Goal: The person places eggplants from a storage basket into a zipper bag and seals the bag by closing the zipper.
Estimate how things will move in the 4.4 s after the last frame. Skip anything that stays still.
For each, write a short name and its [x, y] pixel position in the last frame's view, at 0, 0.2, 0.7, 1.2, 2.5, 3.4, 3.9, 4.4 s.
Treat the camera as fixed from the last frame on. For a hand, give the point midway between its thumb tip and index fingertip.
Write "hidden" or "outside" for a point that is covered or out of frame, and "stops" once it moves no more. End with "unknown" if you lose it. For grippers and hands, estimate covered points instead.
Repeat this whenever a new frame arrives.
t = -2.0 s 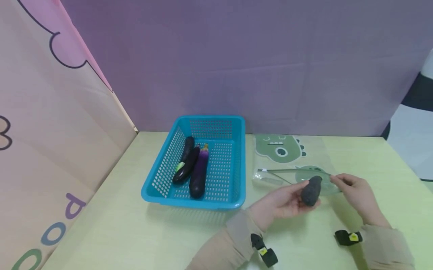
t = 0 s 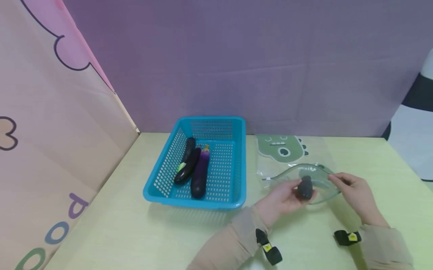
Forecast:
small matte dark eggplant: [305, 188] [306, 191] [305, 196] [308, 193] [319, 191] [312, 190] stops
left hand: [305, 181] [304, 184] [305, 188] [309, 185] [320, 190] [321, 200] [317, 202] [316, 202]
right hand: [330, 176] [332, 176] [337, 170] [333, 172] [328, 175] stops

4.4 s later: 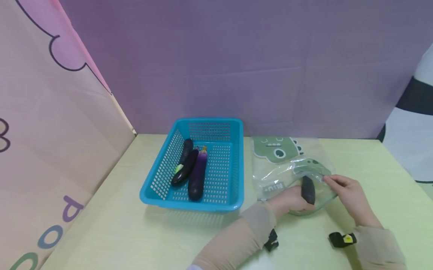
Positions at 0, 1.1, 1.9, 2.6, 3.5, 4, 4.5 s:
left hand: [313, 203] [312, 201] [312, 198] [312, 195] [314, 193] [314, 196] [314, 201]

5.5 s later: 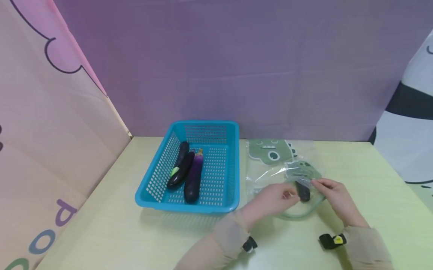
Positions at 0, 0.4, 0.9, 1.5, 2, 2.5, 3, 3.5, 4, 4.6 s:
left hand: [300, 198] [299, 196] [294, 196] [287, 187] [269, 173] [247, 159] [249, 158] [241, 148] [229, 142] [218, 144]

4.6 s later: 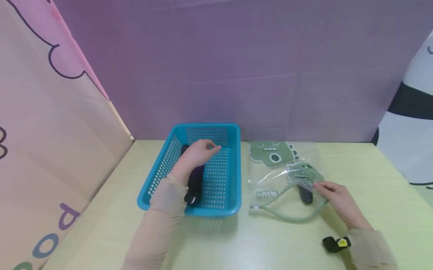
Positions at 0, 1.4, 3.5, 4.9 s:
large purple eggplant: [196, 179] [196, 179] hidden [205, 182]
left hand: [220, 146] [211, 161] unknown

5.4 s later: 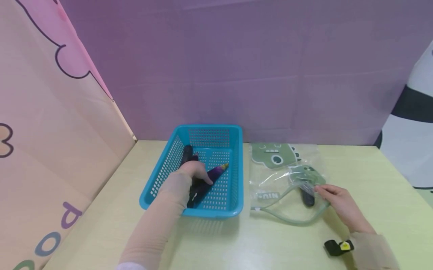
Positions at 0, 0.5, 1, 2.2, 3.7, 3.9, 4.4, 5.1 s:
large purple eggplant: [207, 185] [206, 185] [206, 185] [215, 165] [216, 153] [216, 153] [218, 150] [222, 147]
left hand: [210, 178] [210, 179] [210, 177] [219, 160] [218, 148] [217, 147] [219, 144] [223, 141]

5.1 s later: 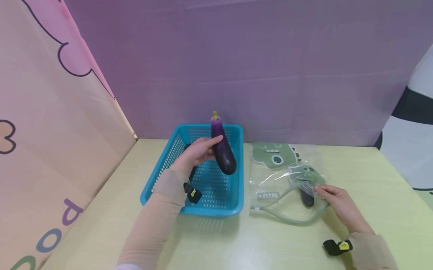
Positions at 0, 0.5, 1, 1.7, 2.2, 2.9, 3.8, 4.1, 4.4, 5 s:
large purple eggplant: [223, 146] [229, 147] [241, 149] [251, 153] [263, 155] [287, 167] [297, 187] [292, 198] [288, 212] [283, 227]
left hand: [224, 140] [231, 141] [243, 142] [252, 146] [265, 147] [287, 157] [298, 173] [298, 186] [296, 203] [293, 218]

